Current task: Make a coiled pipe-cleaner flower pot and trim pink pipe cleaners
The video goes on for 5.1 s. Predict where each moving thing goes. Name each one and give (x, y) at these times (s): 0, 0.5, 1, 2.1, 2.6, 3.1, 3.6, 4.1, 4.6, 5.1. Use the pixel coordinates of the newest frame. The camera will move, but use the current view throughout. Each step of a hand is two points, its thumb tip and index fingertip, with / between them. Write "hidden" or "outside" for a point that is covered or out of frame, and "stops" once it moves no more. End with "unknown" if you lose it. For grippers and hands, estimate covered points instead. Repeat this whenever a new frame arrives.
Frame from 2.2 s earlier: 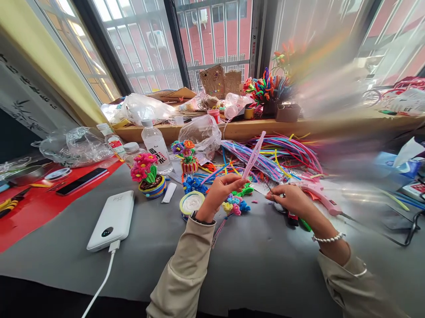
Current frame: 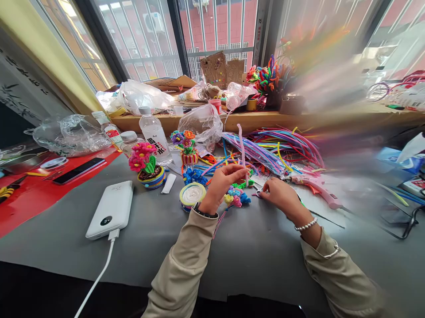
pink pipe cleaner: (242, 154) (240, 154) (234, 154) (241, 156) (238, 157) (236, 156) (235, 156) (235, 156) (233, 158) (239, 159)
small silver scissors: (259, 189) (259, 191) (265, 177) (255, 201) (254, 198) stops
left hand: (250, 171)/(248, 171) (248, 169)/(246, 167) (244, 167)/(242, 165) (249, 172)/(250, 174) (248, 171)/(248, 171) (247, 169)/(246, 169) (243, 165)/(242, 165) (245, 167)/(242, 168) (244, 167)/(241, 167) (250, 170)/(246, 171)
right hand: (261, 192)/(265, 194) (262, 195)/(265, 197) (262, 183)/(259, 183) (263, 217)/(255, 221) (264, 212)/(259, 222) (260, 209)/(261, 222) (254, 210)/(258, 223) (259, 207)/(258, 222) (261, 206)/(260, 221) (267, 208)/(260, 223)

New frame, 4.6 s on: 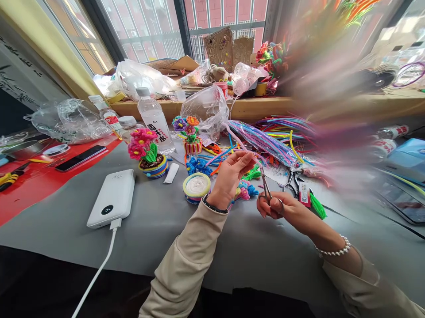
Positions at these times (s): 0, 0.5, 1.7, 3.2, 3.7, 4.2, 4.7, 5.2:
pink pipe cleaner: (242, 146) (249, 147) (245, 146) (269, 159) (256, 153) (259, 154) (251, 151) (248, 149)
small silver scissors: (266, 190) (268, 190) (267, 188) (285, 186) (274, 190) (266, 198) (267, 194) (272, 189)
left hand: (254, 156)/(250, 156) (261, 159)/(256, 161) (259, 157)/(253, 159) (272, 168)/(269, 172) (258, 158)/(258, 159) (262, 161)/(261, 163) (256, 157)/(256, 159) (254, 155)/(253, 156)
right hand: (273, 200)/(269, 215) (280, 202)/(269, 217) (271, 198)/(274, 214) (270, 198)/(274, 201) (277, 205)/(260, 213) (275, 218)/(260, 224) (269, 210)/(270, 223) (275, 202)/(271, 218)

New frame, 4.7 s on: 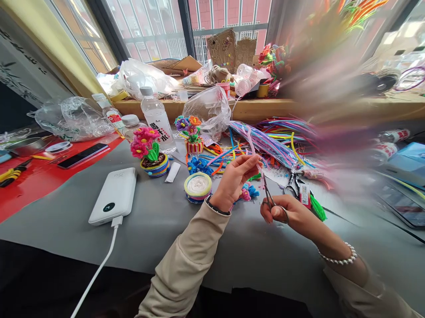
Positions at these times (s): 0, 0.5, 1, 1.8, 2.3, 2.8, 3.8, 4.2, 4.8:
right hand: (270, 210)/(270, 224) (275, 203)/(272, 219) (272, 213)/(268, 223) (275, 209)/(267, 223) (278, 205)/(266, 220) (276, 203)/(267, 221) (278, 205)/(267, 221) (271, 201)/(273, 220) (275, 210)/(267, 219)

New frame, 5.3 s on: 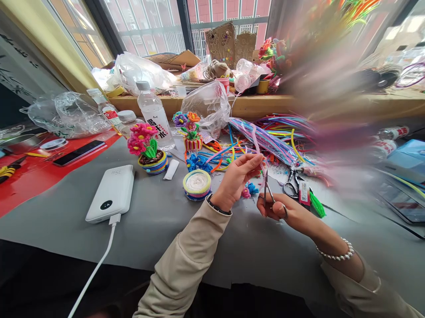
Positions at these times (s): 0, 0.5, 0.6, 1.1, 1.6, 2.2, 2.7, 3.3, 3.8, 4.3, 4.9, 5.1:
pink pipe cleaner: (258, 149) (260, 151) (259, 151) (255, 151) (254, 151) (250, 150) (254, 152) (252, 150) (253, 150) (250, 150) (276, 148) (275, 147)
small silver scissors: (267, 189) (266, 189) (266, 189) (266, 191) (266, 190) (266, 190) (264, 191) (265, 188) (266, 189) (267, 189) (275, 182) (275, 182)
left hand: (262, 157)/(261, 161) (264, 159)/(263, 163) (263, 159)/(262, 162) (258, 155)/(258, 156) (259, 156)/(258, 156) (255, 153)/(254, 154) (259, 155)/(259, 156) (258, 155)/(257, 155) (259, 156)/(258, 156) (257, 154)/(256, 156) (278, 172)/(272, 178) (277, 172)/(272, 177)
right hand: (281, 205)/(267, 217) (276, 206)/(268, 219) (275, 205)/(269, 219) (267, 203)/(270, 218) (281, 206)/(266, 222) (272, 202)/(269, 222) (276, 205)/(268, 224) (278, 202)/(268, 222) (285, 203)/(266, 221) (275, 202)/(271, 220) (270, 191)/(278, 206) (279, 191)/(272, 207)

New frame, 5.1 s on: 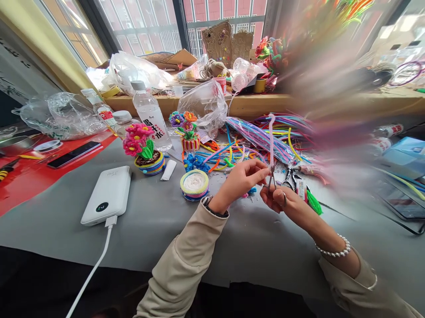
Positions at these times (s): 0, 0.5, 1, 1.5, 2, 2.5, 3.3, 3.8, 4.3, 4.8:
pink pipe cleaner: (272, 146) (269, 152) (271, 151) (265, 147) (272, 153) (268, 149) (273, 152) (273, 150) (289, 162) (297, 168)
small silver scissors: (272, 181) (272, 181) (273, 181) (273, 183) (272, 182) (274, 182) (274, 181) (278, 185) (302, 175) (310, 176)
left hand: (274, 172)/(269, 176) (272, 172)/(267, 177) (274, 173)/(268, 178) (271, 170)/(265, 174) (272, 174)/(267, 177) (272, 176)/(265, 179) (272, 180)/(266, 183) (273, 180)/(266, 184) (281, 194)/(275, 197) (284, 190)/(277, 190)
right hand: (276, 190)/(269, 206) (276, 190)/(272, 209) (284, 192)/(273, 210) (274, 192)/(283, 212) (287, 196)/(268, 213) (282, 193)/(277, 215) (291, 196)/(272, 213) (277, 192)/(284, 213) (287, 174)/(283, 185) (294, 170)/(296, 180)

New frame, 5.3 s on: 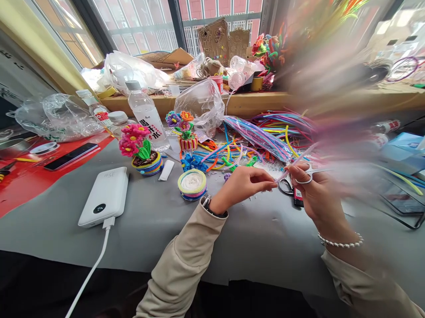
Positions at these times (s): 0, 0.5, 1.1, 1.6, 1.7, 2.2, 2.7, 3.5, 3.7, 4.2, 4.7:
pink pipe cleaner: (292, 165) (276, 142) (257, 145) (252, 143) (250, 142) (254, 144) (259, 146) (251, 145) (248, 142) (245, 142) (259, 144)
small silver scissors: (305, 172) (295, 176) (293, 176) (291, 177) (291, 178) (262, 192) (265, 192) stops
left hand: (280, 186)/(276, 189) (267, 165)/(266, 168) (269, 165)/(263, 166) (265, 162)/(261, 164) (262, 159)/(258, 161) (262, 160)/(259, 162) (263, 163)/(262, 164) (260, 158)/(257, 162) (259, 158)/(255, 161) (254, 154)/(253, 157) (264, 162)/(262, 165)
right hand: (290, 169)/(293, 178) (269, 181)/(266, 183) (268, 185)/(271, 191) (269, 182)/(274, 193) (267, 184)/(276, 200) (266, 212)/(252, 221) (278, 214)/(259, 227) (274, 209)/(271, 228) (270, 207)/(274, 226) (266, 201)/(279, 223) (274, 211)/(266, 223)

